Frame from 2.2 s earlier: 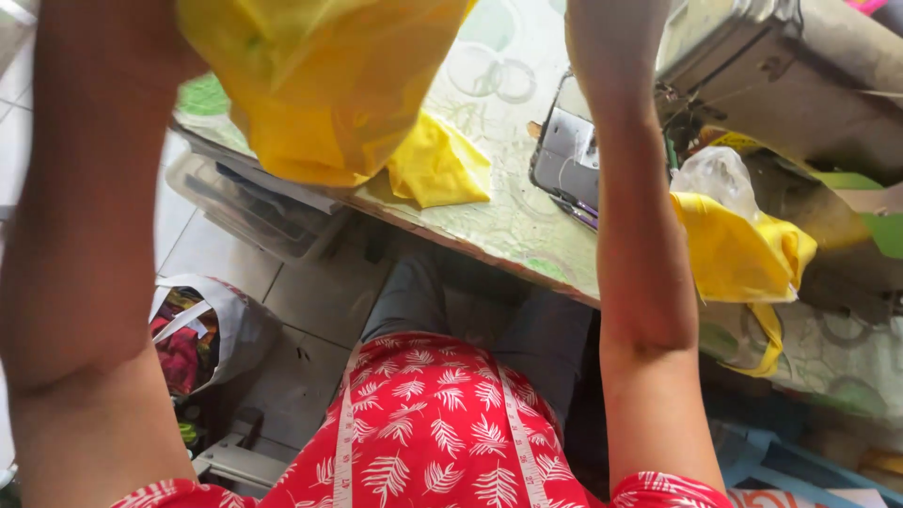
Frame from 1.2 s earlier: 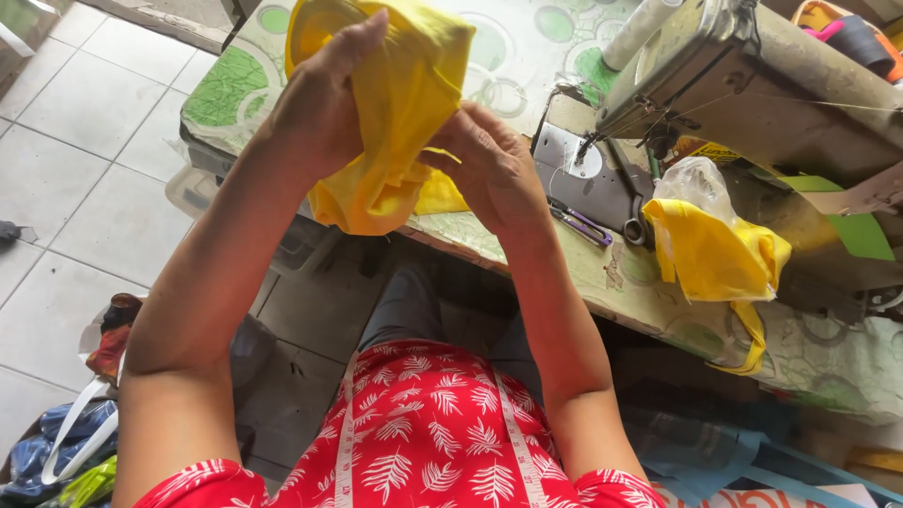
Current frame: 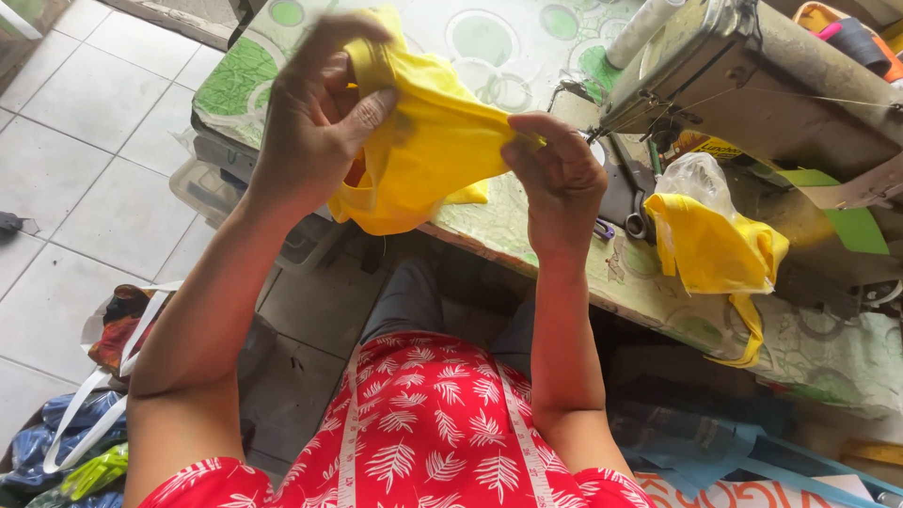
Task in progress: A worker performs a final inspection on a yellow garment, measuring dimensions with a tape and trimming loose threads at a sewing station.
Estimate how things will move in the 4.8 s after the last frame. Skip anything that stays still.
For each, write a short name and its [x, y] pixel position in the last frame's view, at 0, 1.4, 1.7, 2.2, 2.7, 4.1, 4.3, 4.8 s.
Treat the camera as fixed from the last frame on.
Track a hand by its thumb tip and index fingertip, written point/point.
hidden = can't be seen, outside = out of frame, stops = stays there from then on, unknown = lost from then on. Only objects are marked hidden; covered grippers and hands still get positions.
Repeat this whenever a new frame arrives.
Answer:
yellow T-shirt: [416, 138] [404, 114] [395, 113] [411, 138] [411, 122] [436, 157] [425, 167] [426, 166]
left hand: [394, 96]/[386, 50] [478, 179]/[472, 172] [472, 150]/[468, 158] [467, 158]/[467, 148] [443, 164]/[440, 158] [433, 94]/[442, 88] [454, 125]/[452, 113] [450, 133]/[434, 119]
right hand: [505, 147]/[518, 124] [496, 192]/[511, 177] [491, 183]/[501, 173] [503, 173]/[517, 174] [495, 181]/[502, 179] [519, 156]/[521, 149] [515, 147]/[511, 146] [528, 150]/[532, 151]

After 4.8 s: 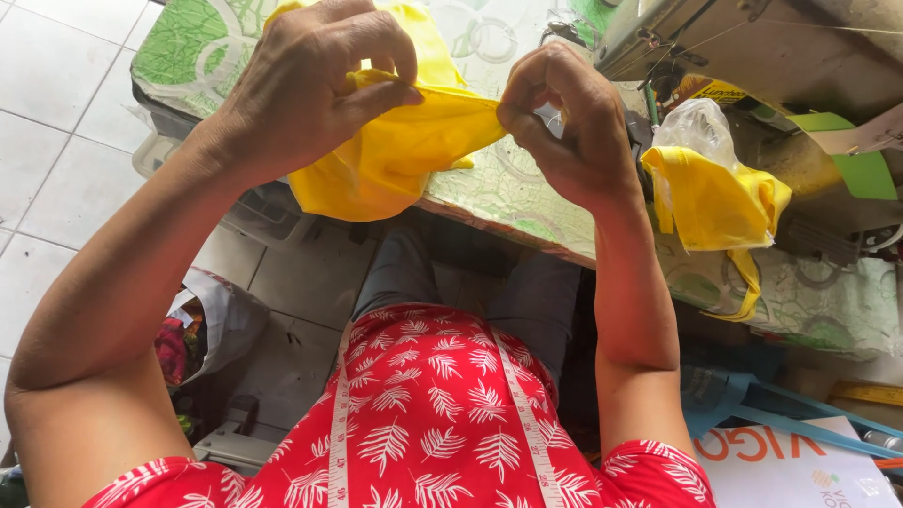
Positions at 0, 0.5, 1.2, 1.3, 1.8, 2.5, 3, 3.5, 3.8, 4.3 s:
yellow T-shirt: [395, 134] [394, 133] [370, 75] [368, 78] [370, 91] [370, 104] stops
left hand: [421, 93]/[400, 78] [432, 100]/[426, 93] [443, 133]/[445, 116] [436, 130]/[432, 123] [418, 147]/[419, 152] [438, 165]/[442, 168] [424, 154]/[422, 159] [438, 154]/[436, 157] [430, 151]/[424, 151] [427, 148]/[420, 152]
right hand: [510, 109]/[515, 110] [488, 125]/[480, 118] [452, 131]/[456, 121] [458, 141]/[457, 123] [456, 145]/[448, 150] [452, 161]/[449, 165] [440, 168]/[440, 150] [449, 154]/[447, 159] [435, 174]/[445, 164] [439, 171]/[443, 174]

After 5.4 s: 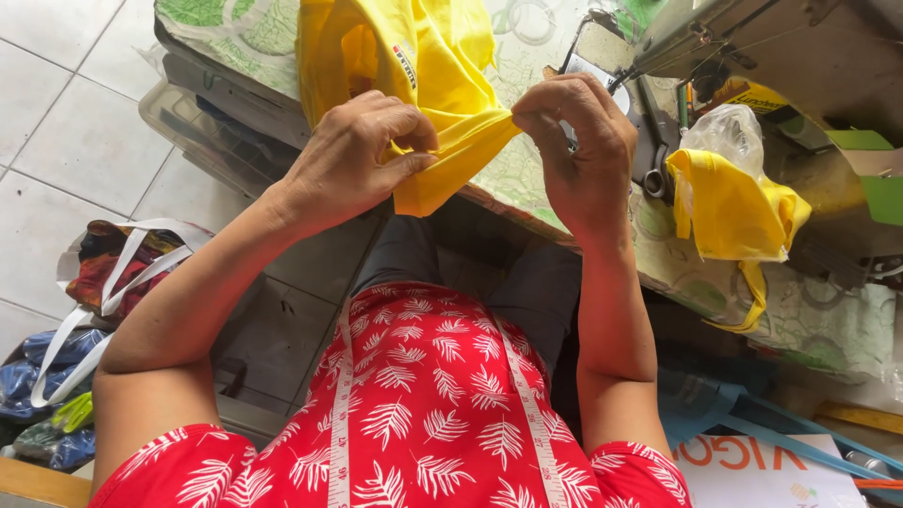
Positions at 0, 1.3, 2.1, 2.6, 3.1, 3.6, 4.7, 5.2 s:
yellow T-shirt: [406, 78] [386, 29] [417, 54] [441, 58] [459, 55] [473, 61] [482, 100] [468, 92]
left hand: [433, 159]/[423, 153] [465, 34]/[466, 32] [523, 182]/[508, 200] [541, 170]/[561, 159] [578, 169]/[592, 133] [579, 172]/[594, 124] [570, 171]/[564, 182] [573, 150]/[576, 146]
right hand: [521, 106]/[519, 111] outside/[612, 5] [567, 126]/[565, 131] [594, 149]/[586, 138] [650, 148]/[642, 139] [600, 129]/[610, 126] [583, 158]/[609, 131] [576, 167]/[612, 133]

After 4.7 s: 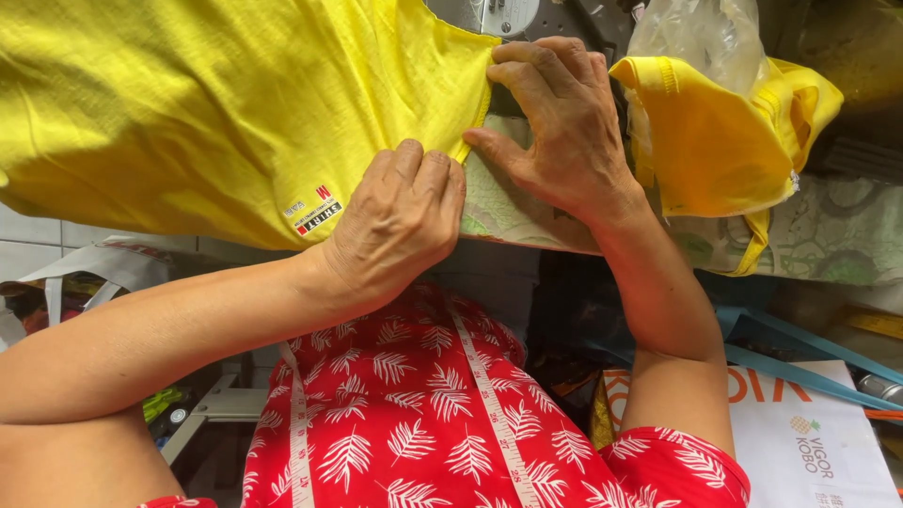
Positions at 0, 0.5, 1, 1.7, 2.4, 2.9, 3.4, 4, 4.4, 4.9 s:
yellow T-shirt: [240, 120] [212, 111] [184, 112] [157, 118] [157, 118] [157, 118] [157, 118] [169, 17] outside outside
measuring tape: [487, 395] [487, 395] [487, 395] [480, 402] [661, 299] [561, 338] [537, 252] [551, 223] [556, 215] [553, 214]
left hand: [441, 171]/[440, 185] [449, 119]/[452, 111] [479, 158]/[495, 59] [487, 199]/[513, 98] [385, 331]/[373, 332] [349, 293]/[337, 305] [424, 47]/[412, 73] [469, 110]/[472, 69] [475, 116]/[472, 63] [468, 82]/[453, 75]
right hand: [464, 132]/[494, 77] [454, 154]/[498, 83] [457, 158]/[491, 76] [436, 337]/[433, 325] [775, 340]/[771, 336] [639, 319]/[658, 287] [522, 98]/[522, 103] [508, 34]/[511, 26] [515, 53]/[493, 61] [512, 41]/[498, 42]

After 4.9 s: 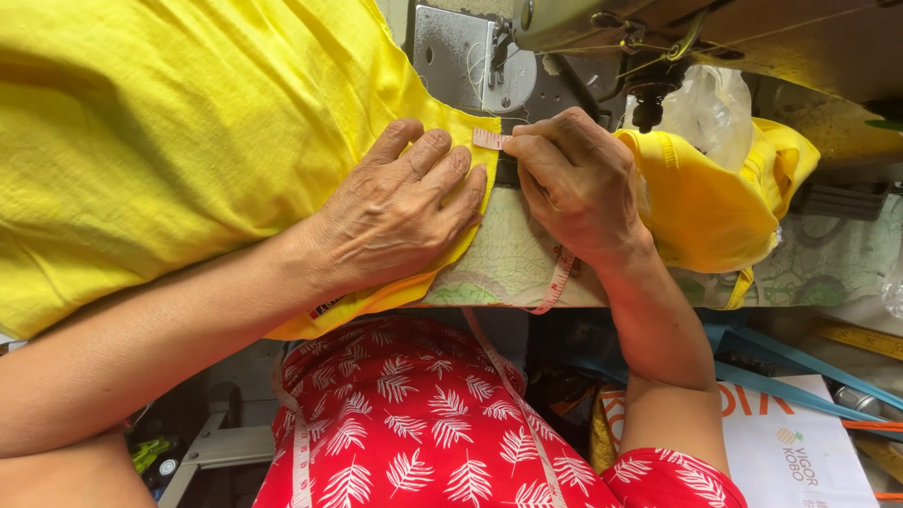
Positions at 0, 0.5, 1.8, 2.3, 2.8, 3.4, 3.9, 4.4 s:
yellow T-shirt: [226, 148] [229, 154] [260, 169] [198, 196] [174, 207] [154, 212] stops
green pencil: hidden hidden hidden hidden [597, 214] [546, 195] [551, 184] [531, 153]
yellow fabric scrap with hem: [713, 198] [713, 198] [800, 219] [738, 229] stops
clear plastic bag: [705, 110] [705, 110] [757, 118] [756, 126] stops
left hand: [484, 185]/[468, 177] [481, 177]/[473, 171] [485, 217]/[478, 144] [481, 220]/[464, 159] [481, 219]/[461, 162] [482, 221]/[471, 149] stops
right hand: [520, 135]/[508, 137] [517, 135]/[502, 137] [706, 132]/[690, 102] [640, 64]/[647, 49] [547, 151]/[543, 133] [549, 156]/[520, 147] [531, 149]/[518, 119] [491, 124]/[491, 120]

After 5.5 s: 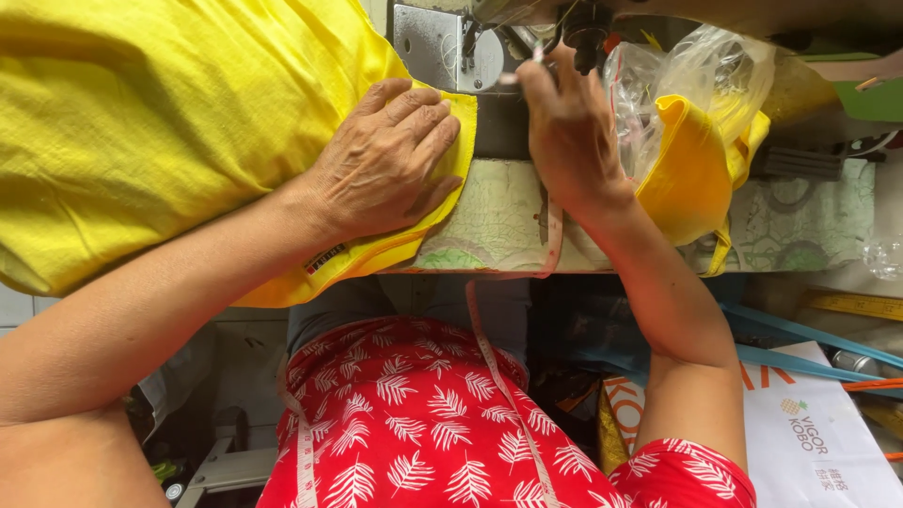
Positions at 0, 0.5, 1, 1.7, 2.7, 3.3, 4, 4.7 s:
yellow T-shirt: [205, 134] [215, 128] [218, 118] [232, 112] [234, 110] [227, 121] [258, 167] [256, 168]
left hand: [467, 175]/[450, 132] [479, 146]/[464, 108] [477, 134]/[467, 83] [478, 127]/[479, 74] [482, 124]/[484, 78] [478, 131]/[483, 75] [419, 180]/[422, 202] [438, 195]/[438, 193]
right hand: [535, 83]/[530, 85] [512, 81]/[494, 66] [518, 96]/[481, 67] [521, 87]/[486, 61] [520, 86]/[487, 58] [517, 89]/[486, 56] [461, 172]/[468, 170] [507, 160]/[474, 162]

